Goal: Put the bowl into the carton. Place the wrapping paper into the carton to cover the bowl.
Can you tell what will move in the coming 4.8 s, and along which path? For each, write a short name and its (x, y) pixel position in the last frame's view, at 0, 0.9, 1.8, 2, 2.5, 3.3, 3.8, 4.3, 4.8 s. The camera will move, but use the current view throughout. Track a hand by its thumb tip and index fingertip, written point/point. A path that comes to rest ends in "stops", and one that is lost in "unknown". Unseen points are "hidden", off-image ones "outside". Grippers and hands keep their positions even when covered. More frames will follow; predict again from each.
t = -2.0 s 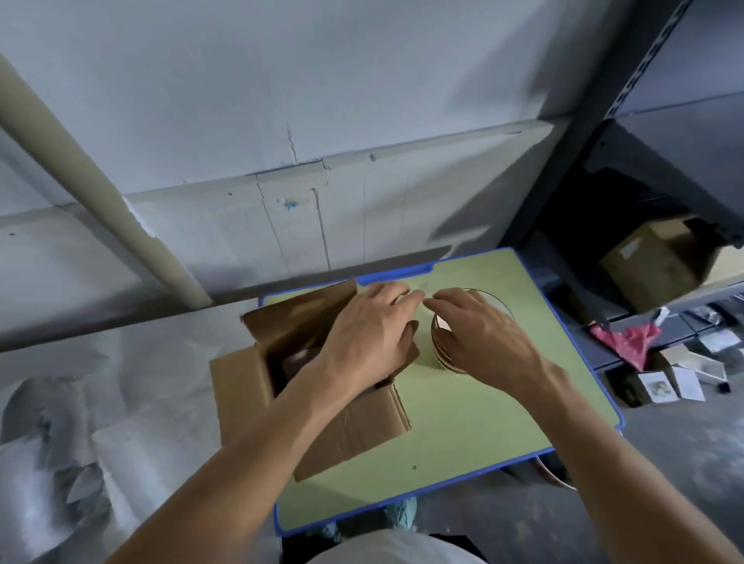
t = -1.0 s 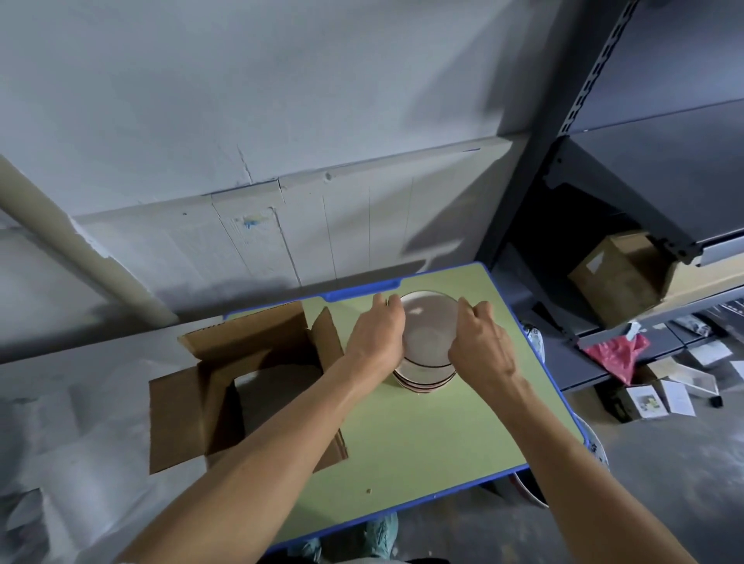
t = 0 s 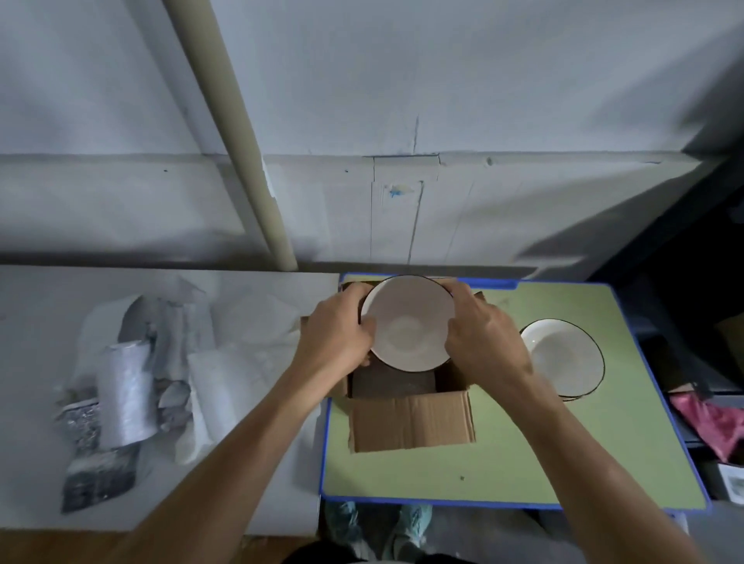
white bowl with dark rim: (408, 323) (403, 355) (401, 359) (403, 359) (386, 369) stops
white wrapping sheet: (230, 387) (230, 387) (230, 387) (230, 387) (230, 387) (230, 387) (230, 377) (218, 335) (256, 313)
left hand: (365, 314)/(378, 291) (383, 369)/(377, 333) (396, 369)/(372, 339) (398, 372)/(377, 331) (339, 353)/(343, 325) (234, 409)/(213, 377) (212, 404)/(206, 370) (200, 333)/(164, 320) (219, 309)/(221, 309)
right hand: (463, 324)/(445, 278) (417, 369)/(428, 336) (410, 378)/(418, 347) (415, 375)/(418, 351) (388, 350)/(383, 318) (240, 418)/(244, 392) (233, 403)/(242, 372) (208, 376)/(202, 368) (267, 322)/(276, 302)

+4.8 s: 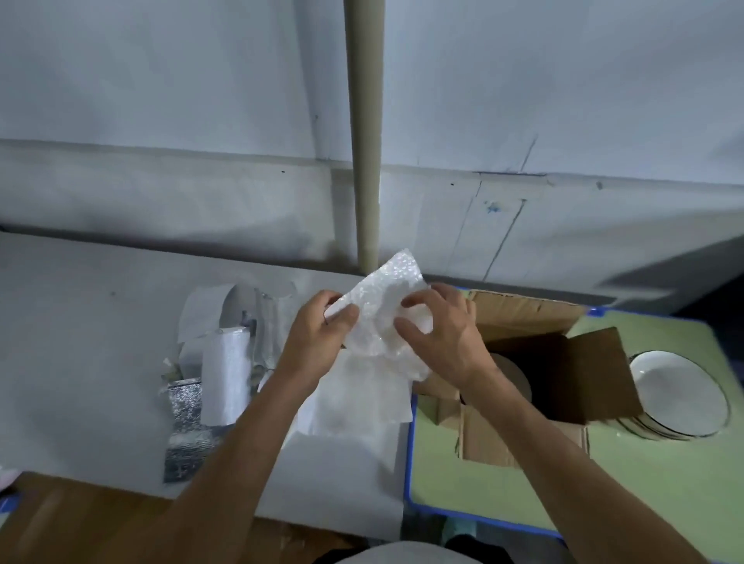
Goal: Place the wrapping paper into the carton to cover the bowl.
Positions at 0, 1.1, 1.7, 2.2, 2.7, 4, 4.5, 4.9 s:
white wrapping sheet: (381, 312) (520, 374) (503, 380) (503, 384) (496, 386) (521, 382) stops
left hand: (354, 304)/(352, 304) (478, 364)/(496, 329) (474, 377)/(474, 366) (476, 386)/(474, 363) (473, 381)/(473, 354) (657, 371)/(668, 318) (664, 392)/(665, 347) (634, 379)/(651, 349)
right hand: (396, 322)/(402, 303) (575, 382)/(548, 344) (523, 382)/(516, 364) (536, 378)/(528, 359) (518, 399)/(511, 359) (664, 393)/(665, 349) (731, 423)/outside (718, 412)/(723, 399)

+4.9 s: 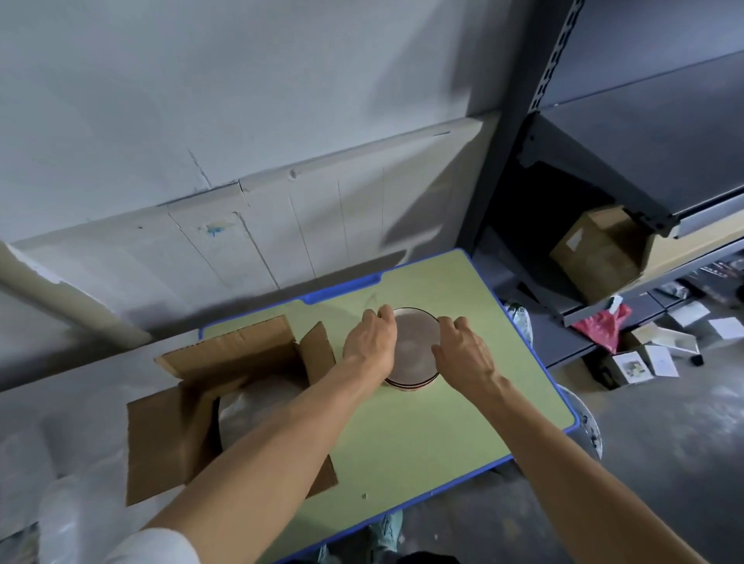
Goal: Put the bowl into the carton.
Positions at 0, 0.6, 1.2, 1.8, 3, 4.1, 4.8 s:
white bowl with dark rim: (410, 345) (381, 313) (226, 364) (249, 407) (268, 412) (262, 413) (236, 428)
left hand: (370, 351)/(380, 314) (330, 309)/(337, 284) (154, 366)/(175, 327) (196, 413)/(204, 378) (252, 440)/(227, 386) (230, 435)/(234, 398) (190, 430)/(183, 393)
right hand: (439, 347)/(444, 331) (426, 306)/(414, 287) (274, 341)/(255, 309) (281, 407)/(272, 364) (287, 423)/(289, 409) (284, 417)/(283, 391) (201, 413)/(200, 383)

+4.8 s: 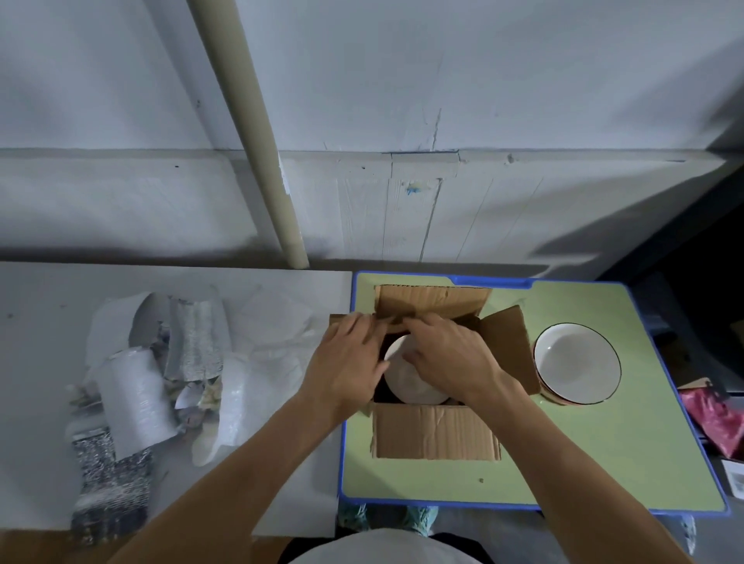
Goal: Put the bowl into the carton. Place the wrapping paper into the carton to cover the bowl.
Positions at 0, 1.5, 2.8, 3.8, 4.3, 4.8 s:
white wrapping sheet: (262, 393) (227, 385) (428, 360) (422, 367) (434, 367) (449, 372)
left hand: (389, 358)/(385, 324) (178, 391)/(200, 373) (412, 385)/(397, 357) (386, 373)/(393, 346) (427, 371)/(416, 335) (505, 339)/(515, 301)
right hand: (403, 347)/(402, 322) (271, 376)/(263, 357) (463, 382)/(456, 367) (456, 372)/(452, 344) (460, 375)/(458, 354) (538, 364)/(529, 327)

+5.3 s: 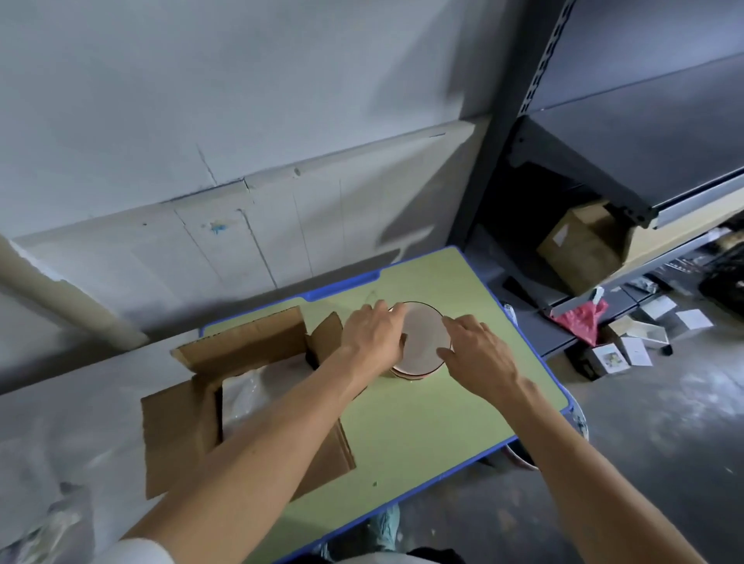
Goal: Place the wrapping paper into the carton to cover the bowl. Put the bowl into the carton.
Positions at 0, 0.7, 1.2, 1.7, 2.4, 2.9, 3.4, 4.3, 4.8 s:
white bowl with dark rim: (418, 338) (417, 325) (368, 292) (257, 362) (269, 400) (270, 404) (270, 403) (267, 405) (251, 414)
left hand: (400, 333)/(398, 309) (382, 317)/(391, 291) (311, 294)/(325, 247) (192, 381)/(201, 345) (220, 417)/(225, 391) (248, 434)/(231, 372) (251, 432)/(234, 382) (257, 433)/(234, 379) (271, 398)/(253, 355)
right hand: (439, 350)/(445, 321) (450, 338)/(451, 309) (415, 296)/(406, 271) (297, 349)/(288, 319) (297, 405)/(291, 355) (300, 401)/(291, 359) (300, 412)/(281, 359) (305, 408)/(283, 359) (291, 408)/(274, 364)

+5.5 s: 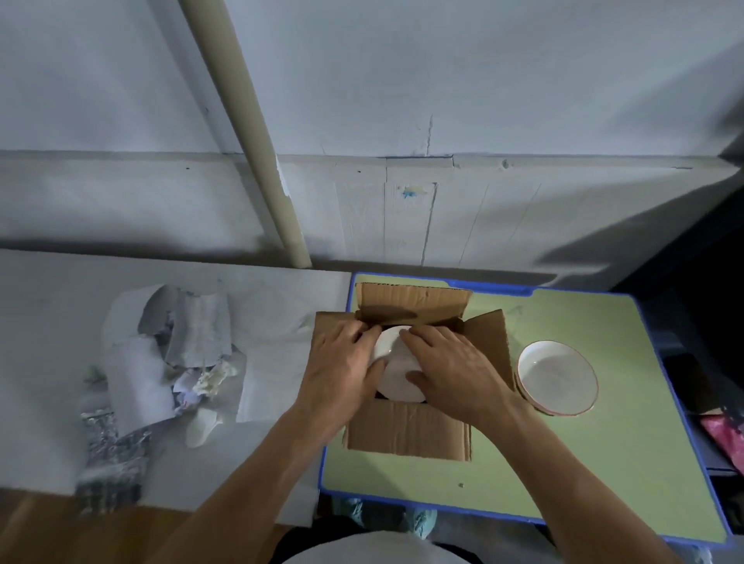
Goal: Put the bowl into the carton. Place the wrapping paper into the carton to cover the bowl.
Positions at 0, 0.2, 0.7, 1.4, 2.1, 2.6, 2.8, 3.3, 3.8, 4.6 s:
white wrapping sheet: (273, 379) (273, 379) (273, 379) (273, 379) (230, 360) (246, 324) (299, 330) (396, 357) (404, 358) (408, 359)
left hand: (386, 354)/(380, 326) (335, 375)/(333, 347) (243, 384)/(234, 361) (254, 390)/(254, 367) (188, 376)/(212, 351) (204, 341)/(221, 311) (266, 331)/(279, 312) (368, 352)/(372, 319) (364, 359)/(374, 345) (385, 382)/(385, 335)
right hand: (405, 372)/(399, 327) (367, 374)/(355, 331) (256, 391)/(255, 354) (293, 402)/(305, 376) (264, 393)/(263, 361) (287, 338)/(289, 297) (340, 341)/(346, 300) (443, 374)/(444, 331) (441, 377)/(436, 355) (428, 393)/(434, 334)

